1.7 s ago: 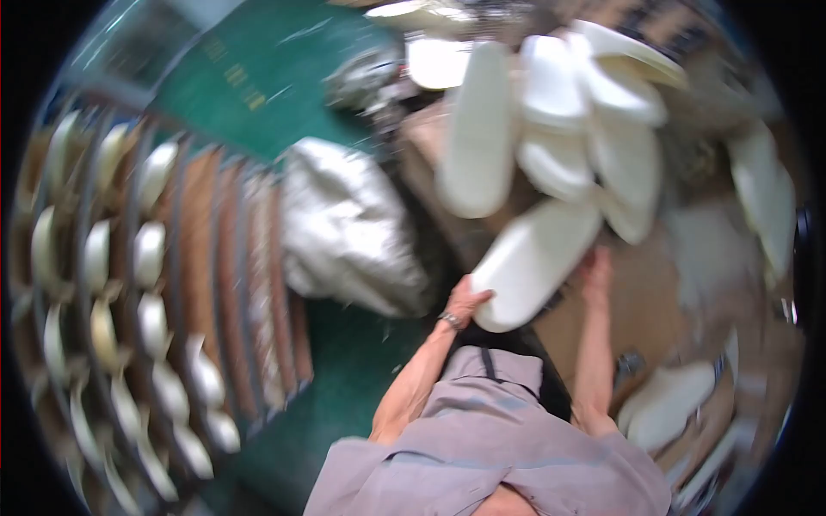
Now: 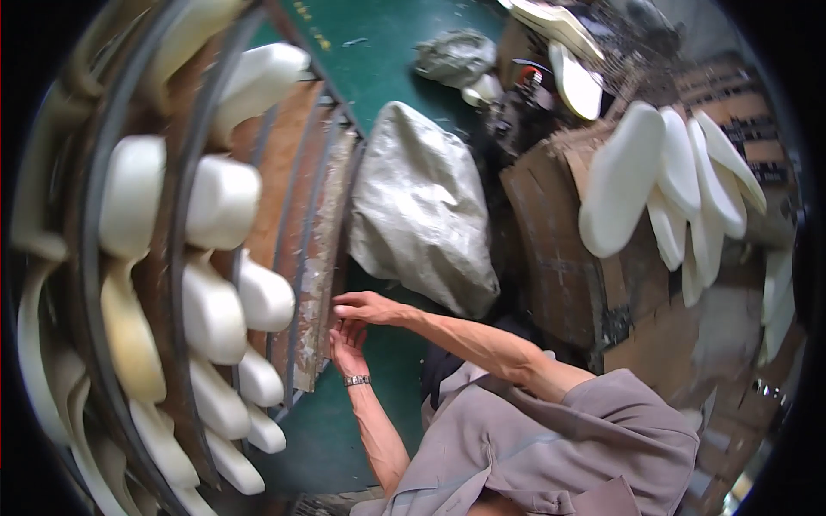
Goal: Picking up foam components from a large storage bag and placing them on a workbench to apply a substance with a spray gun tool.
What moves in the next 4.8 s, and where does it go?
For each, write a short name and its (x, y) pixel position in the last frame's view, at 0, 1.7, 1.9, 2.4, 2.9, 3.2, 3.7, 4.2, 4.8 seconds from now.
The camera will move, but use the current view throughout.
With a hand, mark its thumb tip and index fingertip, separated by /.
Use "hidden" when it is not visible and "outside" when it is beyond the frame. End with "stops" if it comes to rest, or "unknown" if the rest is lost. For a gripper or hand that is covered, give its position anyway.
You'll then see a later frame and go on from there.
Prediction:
large woven sack: (423, 213) (423, 213) (423, 213) (423, 213) (423, 213) (423, 213) (423, 213) (423, 213) (445, 203)
small stack of foam pads: hidden (473, 230) (468, 225) (518, 246) (651, 336) (687, 412) (705, 401) (672, 376) (659, 343)
left hand: (332, 329)/(342, 317) (450, 250)/(430, 253) (458, 241)/(432, 218) (465, 282)/(460, 245) (535, 360)/(583, 301) (633, 420)/(662, 423) (670, 376)/(691, 395) (591, 360)/(609, 352) (467, 295)/(472, 286)
right hand: (341, 307)/(338, 296) (485, 258)/(491, 253) (477, 238)/(485, 231) (522, 270)/(517, 265) (628, 353)/(605, 332) (659, 392)/(649, 366) (674, 415)/(677, 396) (648, 394)/(655, 393) (512, 317)/(511, 312)

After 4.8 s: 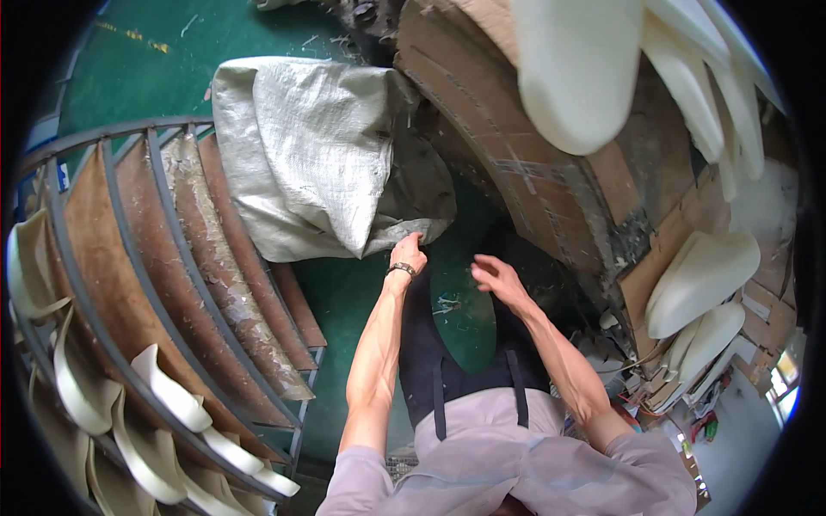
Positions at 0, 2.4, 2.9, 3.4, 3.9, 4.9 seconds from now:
large woven sack: (323, 161) (271, 216) (296, 152) stops
tall stack of foam pads: hidden (285, 203) (291, 212) (317, 226) (325, 271) (693, 476)
left hand: (416, 250)/(420, 234) (266, 263)/(259, 261) (294, 235)/(301, 239) (325, 293)/(332, 268) (319, 369)/(319, 321) (706, 409)/(727, 374)
right hand: (477, 270)/(478, 255) (244, 189)/(246, 181) (267, 192)/(265, 184) (343, 214)/(320, 204) (397, 250)/(383, 207) (653, 498)/(701, 488)

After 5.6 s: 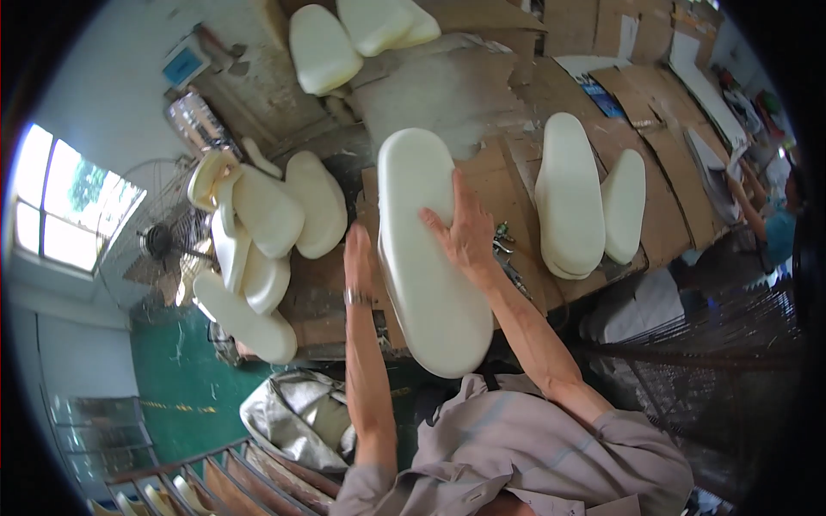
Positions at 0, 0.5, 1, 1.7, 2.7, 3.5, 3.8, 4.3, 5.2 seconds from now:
tall stack of foam pads: (432, 252) (429, 241) (433, 239) (449, 255) stops
metal spray gun: (506, 252) (500, 247) (515, 266) (547, 425) (548, 510) outside (583, 511) (576, 507) (614, 452)
white foam seat pad: (435, 249) (421, 237) (426, 233) (439, 246) (439, 246) (439, 246) (439, 246) (442, 247) (490, 229)
left hand: (358, 229)/(356, 224) (409, 304)/(379, 274) (409, 286)/(380, 260) (418, 312)/(383, 293) (412, 413)/(412, 415) (428, 379)/(428, 364) (432, 369)/(427, 348) (440, 361)/(436, 344) (480, 345)/(462, 303)
right hand: (421, 216)/(459, 171) (507, 266)/(518, 246) (518, 282)/(526, 273) (530, 450)/(555, 410) outside/(558, 509) outside/(568, 515) outside/(581, 511) outside/(583, 506) (606, 467)/(633, 441)

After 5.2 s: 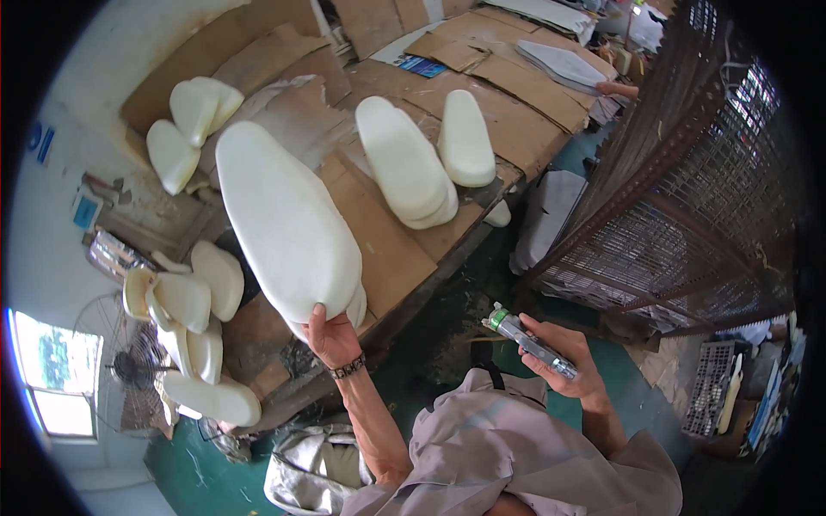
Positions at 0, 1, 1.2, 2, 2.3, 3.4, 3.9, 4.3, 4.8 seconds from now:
metal spray gun: (529, 341) (554, 324) (503, 339) (429, 423) (436, 434) (520, 424) (491, 357) (397, 313) (353, 302)
white foam seat pad: (289, 222) (465, 136) stops
white foam seat pad: hidden (299, 259) (299, 259) (299, 259) (299, 259) (299, 259) (288, 257) (181, 157) (155, 146)
left hand: (319, 307)/(299, 285) (478, 241)/(482, 240) (403, 334)/(404, 329) (350, 368)/(351, 361) (358, 366)/(359, 360) (340, 352)/(336, 338) (310, 339)/(295, 324) (188, 220)/(181, 208) (203, 208)/(202, 203)
right hand: (526, 359)/(524, 315) (553, 337)/(549, 294) (511, 375)/(492, 310) (437, 426)/(419, 394) (436, 440)/(433, 408) (524, 429)/(508, 402) (495, 372)/(485, 330) (408, 329)/(388, 287) (361, 321)/(345, 277)

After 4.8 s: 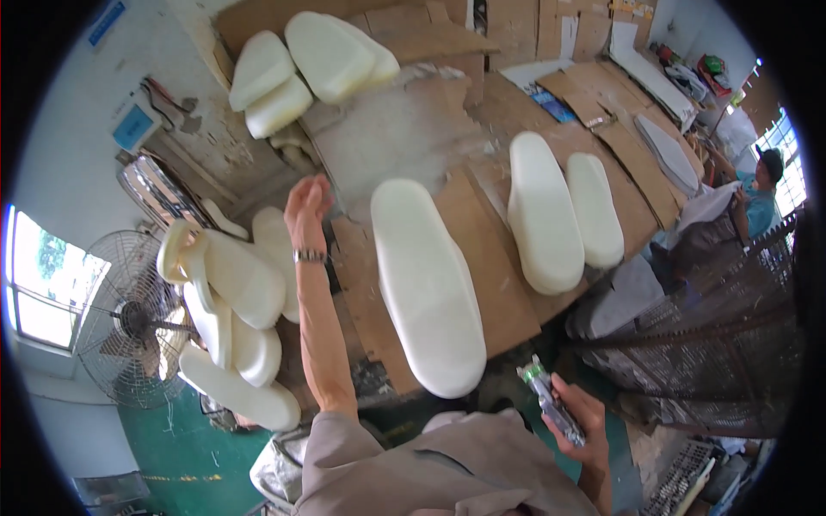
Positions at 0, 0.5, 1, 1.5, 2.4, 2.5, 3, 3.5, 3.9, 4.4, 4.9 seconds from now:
metal spray gun: (551, 401) (584, 444) (602, 453) (604, 451) (586, 403) (582, 406) (602, 451) (623, 466) (616, 478) (621, 484) (636, 480)
white foam seat pad: (427, 286) (427, 286) (427, 286) (427, 286) (427, 286) (427, 286) (427, 286) (427, 286) (427, 286) (427, 286) (436, 302)
left hand: (314, 187)/(311, 177) (405, 400)/(402, 396) (424, 277)/(417, 269) (432, 267)/(434, 261) (440, 485)/(446, 488) (453, 492)/(456, 494) (397, 416)/(405, 418) (429, 449)/(433, 453) (433, 443)/(434, 442) (435, 427)/(435, 424) (425, 389)/(421, 376)
right hand: (548, 417)/(554, 377) (583, 452)/(589, 420) (597, 460)/(610, 435) (597, 458)/(609, 433) (581, 414)/(578, 382) (583, 416)/(579, 388) (602, 453)/(610, 427) (619, 471)/(626, 455) (612, 485)/(621, 466) (619, 489)/(625, 471) (635, 485)/(639, 466)

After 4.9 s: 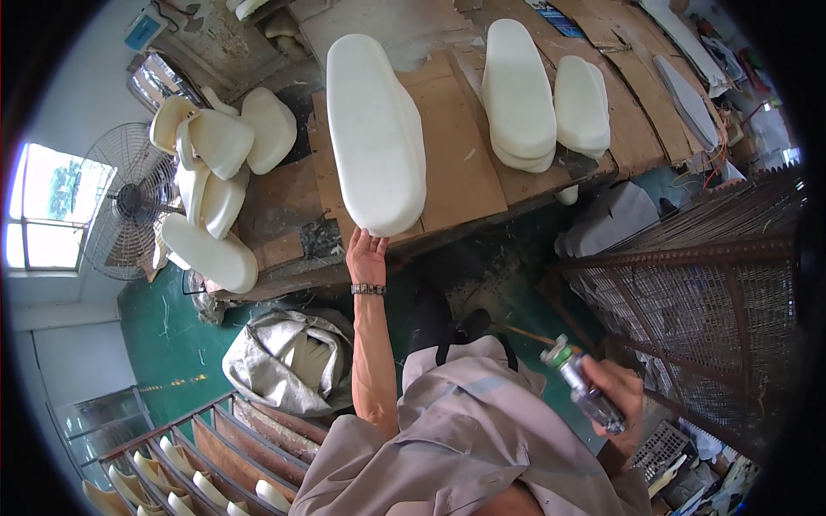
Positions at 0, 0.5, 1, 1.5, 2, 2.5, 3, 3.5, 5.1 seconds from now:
metal spray gun: (583, 383) (563, 271) (528, 220) (501, 202) (521, 342) (519, 422) (539, 424) (542, 287) (529, 371)
white foam seat pad: (376, 134) (375, 49) outside outside outside outside outside outside hidden
white foam seat pad: hidden hidden (375, 129) (375, 129) (375, 129) (375, 129) (381, 132) (364, 64) hidden
left hand: (362, 230)/(364, 220) (359, 168)/(348, 143) outside outside (376, 359)/(373, 361) (370, 327)/(370, 330) (375, 215)/(373, 207) (345, 162)/(334, 139) (365, 333)/(367, 332)
right hand: (583, 394)/(588, 356) (564, 289)/(569, 237) (524, 242)/(537, 193) (500, 224)/(509, 167) (513, 355)/(534, 303) (519, 429)/(532, 400) (542, 424)/(556, 395) (537, 306)/(550, 255) (535, 371)/(545, 338)

